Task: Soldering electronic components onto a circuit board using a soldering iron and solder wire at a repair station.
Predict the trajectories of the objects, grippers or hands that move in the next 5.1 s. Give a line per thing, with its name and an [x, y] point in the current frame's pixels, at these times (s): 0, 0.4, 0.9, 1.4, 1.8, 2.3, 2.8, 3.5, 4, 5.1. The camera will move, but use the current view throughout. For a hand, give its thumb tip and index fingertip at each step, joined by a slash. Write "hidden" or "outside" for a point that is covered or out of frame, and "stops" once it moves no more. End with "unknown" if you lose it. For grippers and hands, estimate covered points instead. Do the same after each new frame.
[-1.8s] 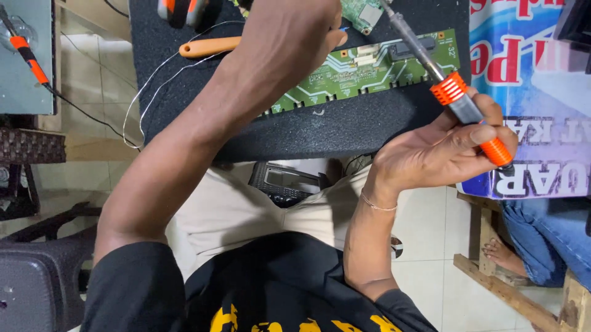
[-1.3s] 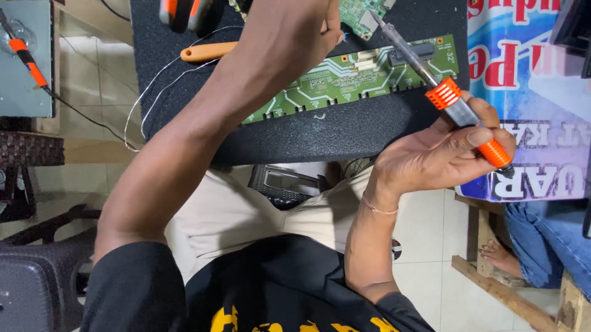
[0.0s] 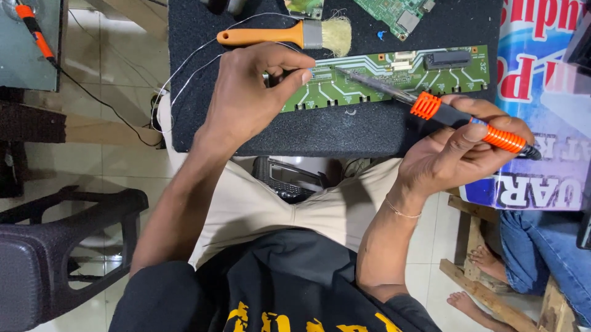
orange and black soldering iron with ribbed collar: [426, 106] [419, 108] [413, 110] [409, 110] [407, 110] stops
right hand: [481, 130]/[488, 126] [473, 129]/[488, 120] [471, 128]/[482, 121] [465, 126]/[479, 120] [462, 125]/[475, 120] [461, 125]/[474, 121] stops

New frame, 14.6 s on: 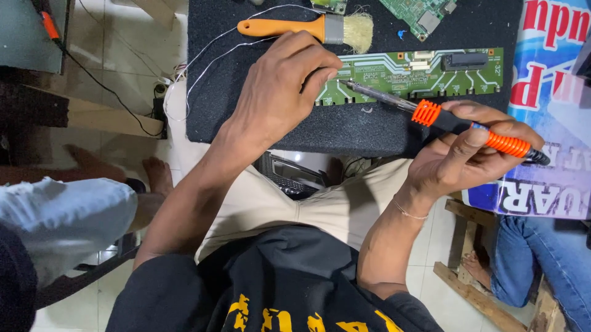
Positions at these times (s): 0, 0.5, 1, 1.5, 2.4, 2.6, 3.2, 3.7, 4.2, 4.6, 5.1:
orange and black soldering iron with ribbed collar: [427, 113] [426, 113] [426, 113] [425, 113] [425, 114] [429, 114] [454, 110] [463, 109] stops
right hand: [483, 133]/[493, 126] [482, 135]/[490, 130] [483, 135]/[488, 131] [482, 136]/[487, 130] [480, 136]/[494, 125] [483, 141]/[494, 131] [507, 142]/[507, 140] [512, 144]/[514, 142] stops

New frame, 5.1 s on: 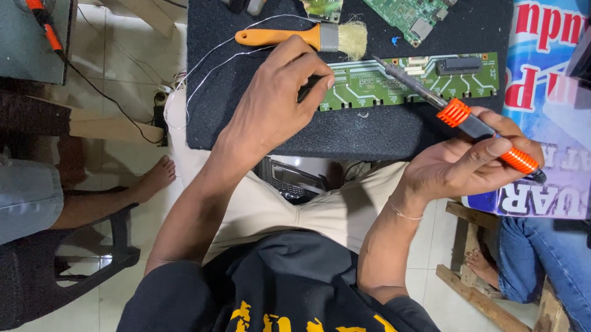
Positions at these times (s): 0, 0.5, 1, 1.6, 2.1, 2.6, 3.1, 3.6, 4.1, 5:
orange and black soldering iron with ribbed collar: [453, 113] [451, 112] [449, 114] [446, 115] [446, 115] [443, 115] [443, 114] [432, 117] stops
right hand: [505, 145]/[507, 143] [503, 145]/[505, 140] [501, 145]/[502, 142] [498, 144]/[503, 141] [498, 144]/[503, 140] [495, 142]/[501, 140] [496, 143]/[502, 140] [487, 141]/[497, 137] [486, 142]/[495, 135] [483, 140]/[491, 135]

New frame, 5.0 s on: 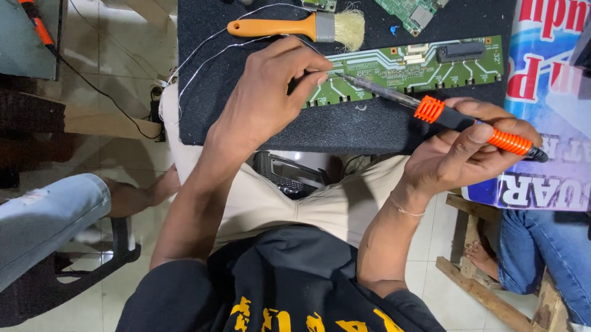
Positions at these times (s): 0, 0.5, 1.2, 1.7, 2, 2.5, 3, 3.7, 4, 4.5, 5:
right hand: [485, 133]/[493, 127] [483, 135]/[496, 125] [481, 134]/[493, 126] [480, 132]/[497, 120] [477, 128]/[491, 120] [477, 125]/[489, 122] stops

